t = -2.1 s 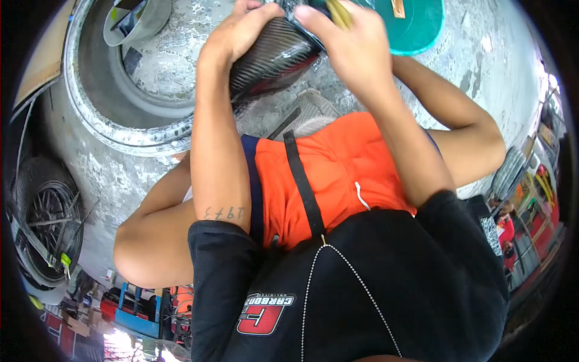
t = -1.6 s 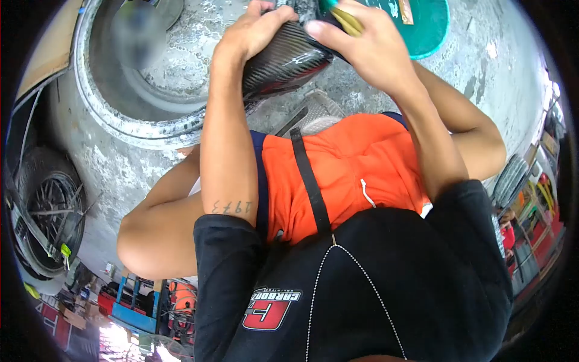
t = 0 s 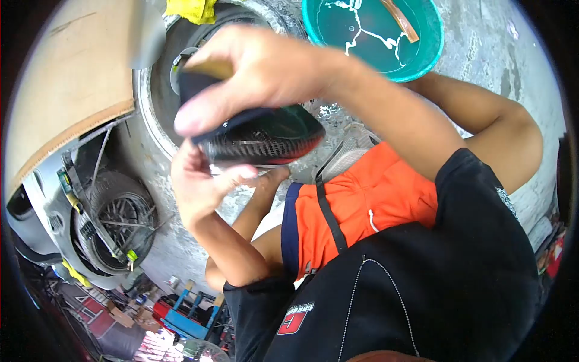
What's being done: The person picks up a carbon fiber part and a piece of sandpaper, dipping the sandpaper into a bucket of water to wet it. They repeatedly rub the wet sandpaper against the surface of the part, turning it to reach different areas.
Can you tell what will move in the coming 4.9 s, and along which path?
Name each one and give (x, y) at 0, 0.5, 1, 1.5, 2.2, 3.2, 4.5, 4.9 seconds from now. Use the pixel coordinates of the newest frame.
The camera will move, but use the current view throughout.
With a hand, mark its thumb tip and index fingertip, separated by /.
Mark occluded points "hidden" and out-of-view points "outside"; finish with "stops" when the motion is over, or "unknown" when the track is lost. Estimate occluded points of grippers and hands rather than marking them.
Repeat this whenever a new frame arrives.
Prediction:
black carbon fiber part: (261, 138) (270, 127) (277, 122) (268, 141) (285, 108) (273, 137) (186, 157) (187, 120)
sandpaper with red backing pad: (204, 80) (352, 18) (262, 94) (267, 96) (302, 79) (302, 131) (123, 196) (167, 41)
left hand: (252, 174)/(223, 131) (293, 136)/(273, 127) (294, 129)/(280, 128) (288, 163)/(276, 147) (314, 105)/(274, 110) (299, 130)/(265, 134) (202, 149)/(175, 147) (213, 109)/(176, 119)
right hand: (192, 125)/(202, 112) (340, 26)/(352, 21) (243, 107)/(265, 99) (253, 97)/(253, 87) (282, 84)/(302, 89) (269, 141)/(285, 128) (138, 221)/(138, 206) (155, 59)/(178, 49)

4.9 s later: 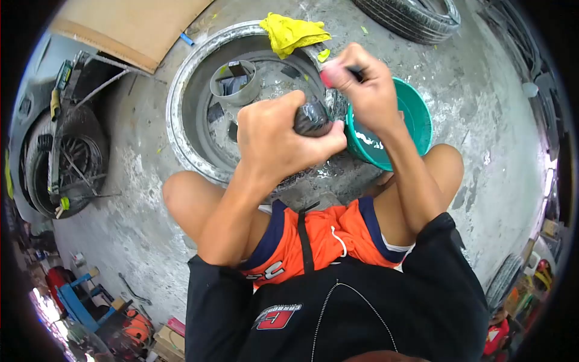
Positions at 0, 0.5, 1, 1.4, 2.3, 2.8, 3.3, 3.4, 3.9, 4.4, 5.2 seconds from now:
black carbon fiber part: (312, 119) (312, 118) (316, 123) (293, 97) (305, 110) (305, 106) (299, 114) (294, 123) (309, 111) (295, 118) (307, 119)
sandpaper with red backing pad: (344, 74) (337, 100) (343, 99) (370, 111) (330, 84) (328, 75) (330, 90) (326, 104) (337, 84) (330, 104) (331, 86)
left hand: (335, 126)/(304, 112) (333, 121)/(307, 109) (336, 121)/(313, 109) (308, 120)/(282, 96) (326, 132)/(307, 114) (316, 128)/(295, 110) (313, 134)/(296, 113) (319, 138)/(301, 118) (323, 132)/(307, 116) (327, 129)/(311, 115) (329, 134)/(311, 113)
right hand: (331, 75)/(341, 81) (311, 108)/(329, 106) (312, 114)/(322, 112) (363, 109)/(373, 112) (318, 88)/(319, 76) (316, 80)/(316, 67) (320, 93)/(315, 76) (314, 109)/(310, 90) (319, 95)/(319, 84) (313, 114)/(312, 100) (315, 98)/(309, 84)

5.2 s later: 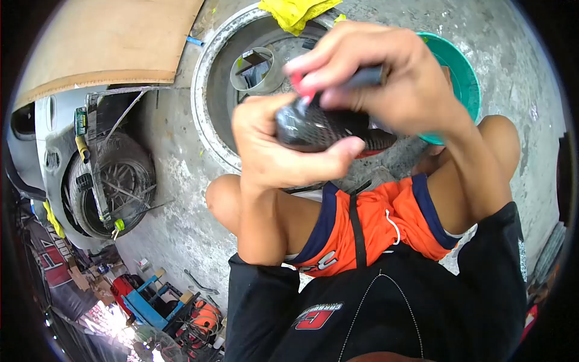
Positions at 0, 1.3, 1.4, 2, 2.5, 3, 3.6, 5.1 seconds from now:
black carbon fiber part: (324, 127) (319, 122) (318, 121) (311, 111) (325, 124) (320, 130) (321, 116) (357, 105)
sandpaper with red backing pad: (344, 81) (357, 88) (344, 139) (394, 39) (346, 59) (349, 125) (353, 100) (413, 57)
left hand: (355, 142)/(328, 117) (356, 140)/(335, 123) (364, 148)/(344, 126) (348, 138)/(321, 119) (354, 142)/(318, 138) (359, 129)/(332, 116) (352, 118)/(325, 116) (368, 138)/(363, 106)
right hand: (327, 100)/(312, 89) (340, 116)/(332, 104) (334, 139)/(325, 128) (373, 54)/(363, 45) (325, 85)/(337, 79) (321, 137)/(332, 119) (324, 121)/(337, 104) (387, 66)/(389, 58)

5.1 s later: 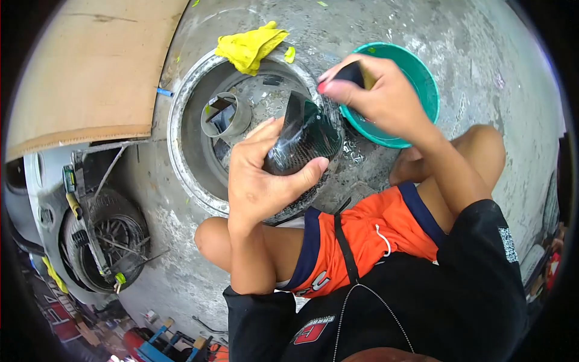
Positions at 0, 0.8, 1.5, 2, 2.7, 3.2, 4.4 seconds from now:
black carbon fiber part: (304, 138) (260, 114) (277, 146) (291, 123) (275, 119) (277, 156) (309, 129)
sandpaper with red backing pad: (349, 77) (280, 186) (275, 102) (345, 28) (303, 190) (287, 102) (330, 71)
left hand: (320, 165)/(310, 137) (286, 170)/(272, 145) (295, 177)/(281, 151) (302, 179)/(292, 143) (297, 183)/(281, 176) (297, 180)/(281, 165) (328, 183)/(317, 129)
right hand: (326, 94)/(329, 85) (293, 152)/(265, 132) (286, 126)/(256, 97) (319, 35)/(314, 30) (275, 160)/(275, 144) (267, 123)/(264, 110) (300, 93)/(297, 80)

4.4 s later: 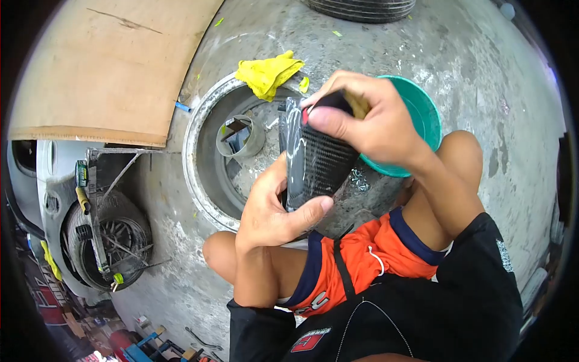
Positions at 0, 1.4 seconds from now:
black carbon fiber part: (317, 156) (290, 131)
sandpaper with red backing pad: (337, 107) (379, 85)
left hand: (330, 203)/(323, 156) (314, 160)/(295, 124)
right hand: (311, 124)/(309, 113) (362, 91)/(374, 96)

